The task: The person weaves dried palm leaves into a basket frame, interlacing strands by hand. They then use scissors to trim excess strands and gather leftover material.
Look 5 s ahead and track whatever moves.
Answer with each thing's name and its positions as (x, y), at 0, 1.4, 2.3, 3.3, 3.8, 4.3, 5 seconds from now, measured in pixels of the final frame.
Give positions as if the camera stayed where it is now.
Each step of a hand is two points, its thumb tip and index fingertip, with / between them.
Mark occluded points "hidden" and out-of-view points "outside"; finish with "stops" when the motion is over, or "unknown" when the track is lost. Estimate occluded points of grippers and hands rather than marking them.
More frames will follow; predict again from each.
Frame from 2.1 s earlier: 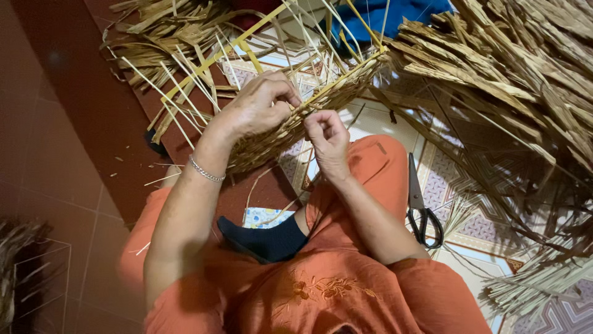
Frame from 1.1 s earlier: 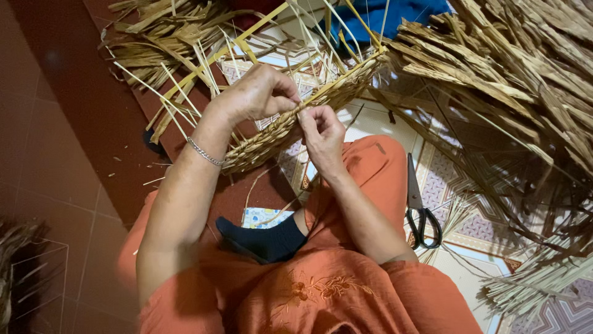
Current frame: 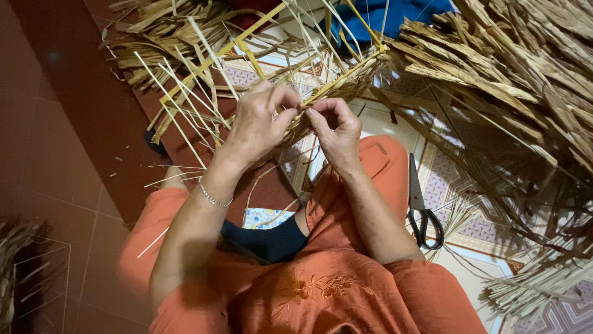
long dried palm leaf weaving strand: (302, 109) (304, 107) (352, 122) (309, 106) (312, 125) (308, 125) (316, 126)
left hand: (295, 108)/(294, 101) (294, 106)/(292, 88) (301, 102)/(299, 94) (298, 105)/(307, 85) (297, 106)/(300, 94) (291, 81)/(295, 79) (300, 99)/(296, 90)
right hand: (310, 112)/(315, 110) (310, 113)/(318, 109) (402, 153)/(397, 131) (322, 118)/(318, 138) (314, 111)/(316, 99) (314, 112)/(318, 112) (314, 109)/(322, 108)

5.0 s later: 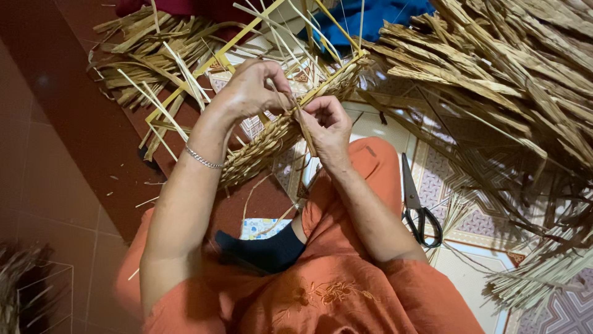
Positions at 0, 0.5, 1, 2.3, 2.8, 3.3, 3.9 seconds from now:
long dried palm leaf weaving strand: (304, 129) (305, 124) (299, 127) (298, 129) (300, 127) (342, 111) (312, 113)
left hand: (286, 103)/(282, 95) (294, 107)/(288, 98) (290, 104)/(295, 101) (284, 107)/(288, 88) (284, 107)/(288, 87) (286, 107)/(290, 92) (291, 110)/(283, 98)
right hand: (301, 112)/(309, 110) (303, 111)/(311, 107) (300, 111)/(304, 107) (304, 111)/(308, 112) (316, 112)/(315, 114) (370, 122)/(381, 122) (315, 115)/(319, 115)

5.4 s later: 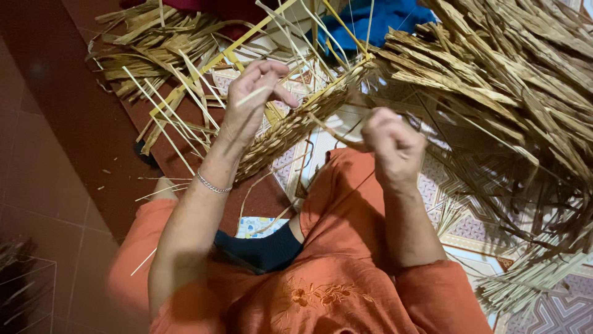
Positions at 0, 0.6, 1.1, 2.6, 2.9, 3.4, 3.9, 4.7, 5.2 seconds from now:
long dried palm leaf weaving strand: (341, 138) (306, 113) (302, 126) (300, 126) (307, 124) (346, 114) (325, 107) (347, 119) (340, 111)
left hand: (275, 77)/(286, 73) (294, 103)/(301, 94) (299, 100)/(297, 94) (304, 104)/(303, 101) (298, 105)/(302, 98) (302, 121)/(301, 97) (300, 121)/(299, 101) (296, 112)/(296, 105) (291, 78)/(296, 74)
right hand: (374, 127)/(371, 146) (322, 113)/(321, 134) (315, 112)/(322, 108) (313, 114)/(315, 113) (344, 113)/(345, 117) (373, 120)/(384, 111) (328, 107)/(338, 111) (376, 127)/(368, 118) (361, 118)/(356, 127)

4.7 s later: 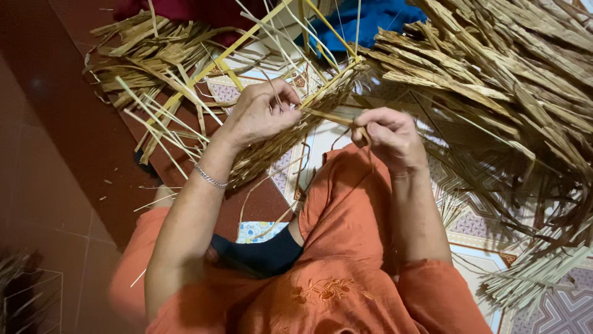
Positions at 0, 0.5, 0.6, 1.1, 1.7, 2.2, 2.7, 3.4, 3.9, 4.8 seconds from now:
long dried palm leaf weaving strand: (341, 120) (334, 113) (322, 115) (316, 113) (304, 107) (304, 109) (302, 103) (317, 112) (325, 120) (332, 118)
left hand: (290, 115)/(290, 108) (283, 81)/(288, 76) (287, 72)/(295, 71) (298, 101)/(299, 89) (297, 93)/(289, 83) (305, 79)/(304, 73) (305, 99)/(306, 88) (295, 100)/(302, 94) (304, 122)/(301, 96) (300, 112)/(301, 104)
right hand: (370, 127)/(362, 118) (355, 119)/(350, 128) (341, 124)/(343, 135) (317, 98)/(313, 112) (314, 107)/(323, 107) (313, 107)/(322, 110) (313, 105)/(319, 102) (341, 127)/(347, 127) (324, 130)/(327, 114) (354, 118)/(351, 111)

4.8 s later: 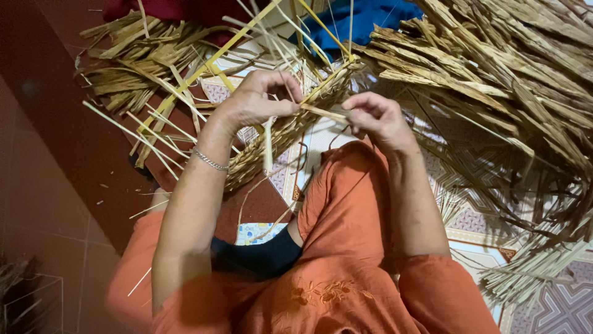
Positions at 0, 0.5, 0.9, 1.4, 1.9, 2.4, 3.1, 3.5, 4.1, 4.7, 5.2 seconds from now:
long dried palm leaf weaving strand: (329, 115) (324, 117) (310, 101) (305, 97) (307, 94) (312, 95) (307, 94) (320, 104) (358, 103) (321, 105) (330, 110)
left hand: (296, 109)/(298, 101) (292, 91)/(298, 79) (292, 101)/(297, 75) (294, 86)/(292, 75) (302, 91)/(298, 80) (305, 97)/(298, 92) (306, 97)/(295, 90) (305, 93)/(303, 86) (298, 104)/(315, 82) (302, 105)/(301, 98) (299, 97)/(301, 92)
right hand: (351, 114)/(348, 107) (340, 117)/(338, 129) (317, 107)/(322, 128) (328, 95)/(329, 90) (315, 104)/(322, 101) (315, 101)/(318, 99) (311, 103)/(314, 102) (342, 107)/(345, 111) (411, 100)/(411, 101) (320, 107)/(333, 105) (341, 110)/(340, 108)

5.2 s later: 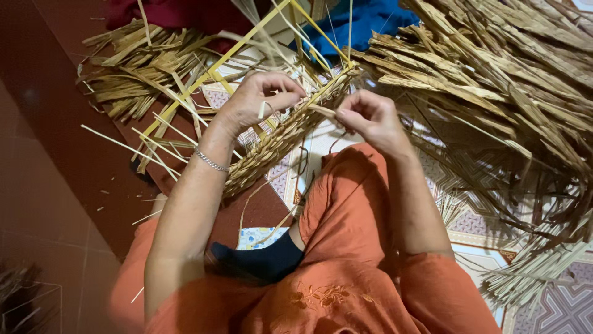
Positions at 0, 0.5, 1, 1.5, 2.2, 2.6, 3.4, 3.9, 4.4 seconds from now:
partly woven basket with yellow frame: (257, 112) (257, 113) (258, 113) (256, 114) (232, 133) stops
long dried palm leaf weaving strand: (329, 113) (320, 116) (312, 99) (307, 91) (277, 117) (282, 116) (291, 120) (291, 122) (292, 125)
left hand: (298, 101)/(300, 96) (295, 91)/(303, 81) (307, 101)/(301, 78) (288, 79)/(288, 69) (258, 109)/(261, 103) (278, 115)/(278, 100) (284, 124)/(285, 114) (284, 123)/(284, 111) (294, 120)/(289, 108)
right hand: (340, 113)/(339, 112) (328, 128)/(329, 129) (321, 106)/(317, 117) (338, 95)/(362, 77) (306, 118)/(329, 85) (297, 126)/(309, 121) (296, 125)/(308, 125) (299, 125)/(304, 122) (296, 130)/(300, 124)

